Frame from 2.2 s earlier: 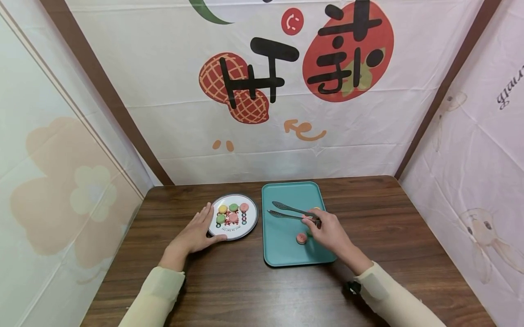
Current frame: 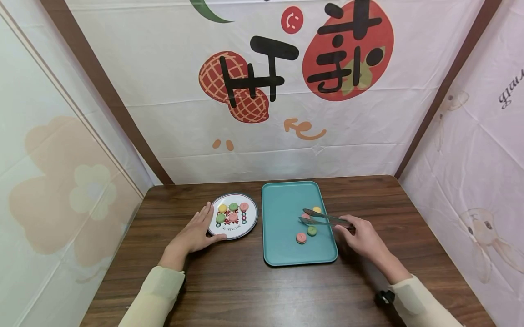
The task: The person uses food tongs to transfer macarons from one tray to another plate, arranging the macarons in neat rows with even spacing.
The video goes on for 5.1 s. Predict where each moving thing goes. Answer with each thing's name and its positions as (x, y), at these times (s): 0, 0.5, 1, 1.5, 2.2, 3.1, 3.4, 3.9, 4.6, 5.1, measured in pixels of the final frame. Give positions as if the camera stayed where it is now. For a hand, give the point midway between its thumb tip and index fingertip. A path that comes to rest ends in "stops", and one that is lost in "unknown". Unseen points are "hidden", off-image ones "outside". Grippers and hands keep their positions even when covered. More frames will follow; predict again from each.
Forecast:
metal food tongs: (324, 219) (327, 220) (327, 220) (325, 219) (315, 216) (302, 215) (295, 215) (288, 215) (279, 216) (271, 214)
pink macaron: (305, 217) (305, 217) (305, 217) (302, 215) (294, 213) (279, 211) (273, 212) (265, 213) (256, 214) (249, 213)
right hand: (325, 224) (329, 225) (330, 225) (327, 226) (318, 222) (303, 221) (298, 221) (290, 219) (279, 218) (271, 216)

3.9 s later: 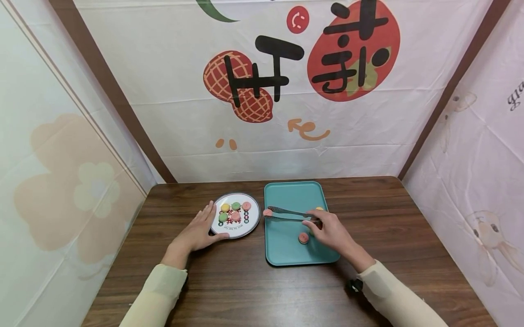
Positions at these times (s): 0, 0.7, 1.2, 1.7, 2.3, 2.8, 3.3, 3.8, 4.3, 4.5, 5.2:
metal food tongs: (291, 215) (282, 216) (274, 214) (271, 214) (268, 214) (268, 214) (268, 213) (274, 213) (283, 212) (287, 213) (302, 212)
pink macaron: (268, 213) (259, 214) (252, 213) stops
right hand: (293, 219) (282, 218) (274, 216) (268, 215) (265, 214) (264, 214) (265, 215) (272, 215) (282, 215) (286, 216) (303, 216)

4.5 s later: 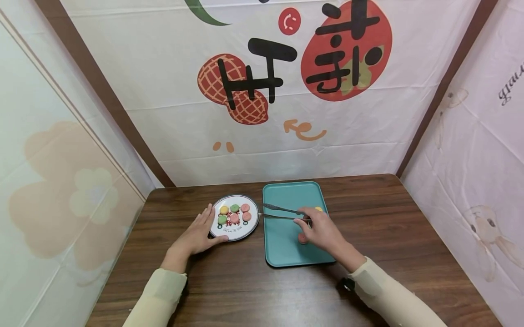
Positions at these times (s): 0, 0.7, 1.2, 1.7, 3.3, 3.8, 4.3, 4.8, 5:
metal food tongs: (285, 213) (299, 212) (311, 213) (323, 212) (335, 216) (336, 217) stops
right hand: (284, 217) (301, 216) (312, 218) (323, 217) (334, 221) (336, 222) stops

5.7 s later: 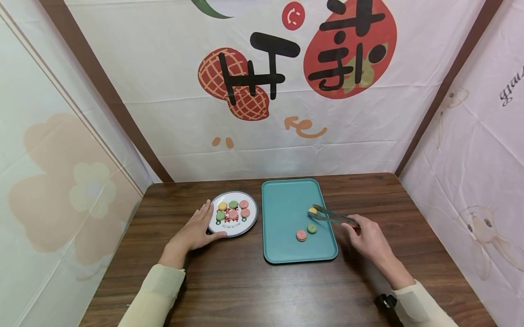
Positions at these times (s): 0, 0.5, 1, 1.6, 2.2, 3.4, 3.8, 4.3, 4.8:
metal food tongs: (333, 217) (327, 215) (318, 214) (307, 212) (295, 212) (268, 215) (262, 217) (255, 220) (248, 222)
yellow macaron: (313, 211) (306, 209) (297, 208) (285, 207) (272, 208) (246, 214) (239, 215) (232, 218) (226, 221)
right hand: (333, 222) (327, 221) (319, 219) (308, 219) (295, 218) (268, 219) (262, 219) (254, 220) (248, 222)

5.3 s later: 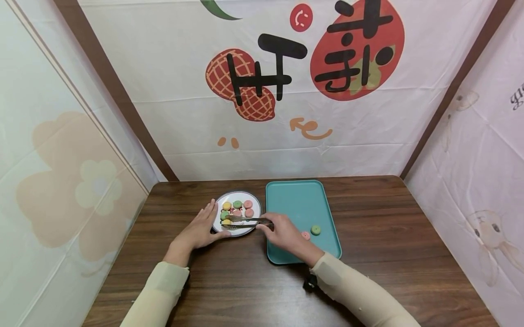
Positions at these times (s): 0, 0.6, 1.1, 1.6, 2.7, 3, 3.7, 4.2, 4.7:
metal food tongs: (248, 223) (246, 223) (246, 223) (246, 223) (246, 223) (248, 221) (259, 218) (269, 216) (282, 217)
right hand: (246, 224) (244, 226) (243, 226) (243, 227) (243, 225) (245, 223) (258, 219) (268, 218) (282, 219)

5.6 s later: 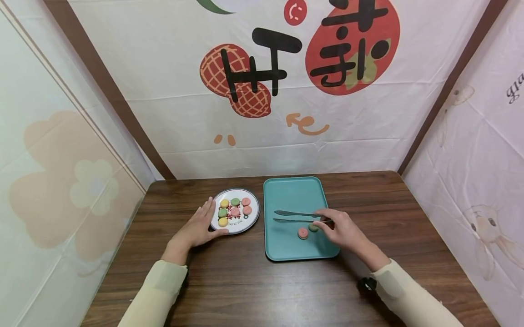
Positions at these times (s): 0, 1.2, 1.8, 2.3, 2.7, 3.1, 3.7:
metal food tongs: (301, 217) (324, 228) (328, 231) (330, 233) (330, 233) (329, 234) (323, 229)
right hand: (303, 220) (326, 230) (330, 233) (330, 236) (331, 237) (331, 236) (324, 233)

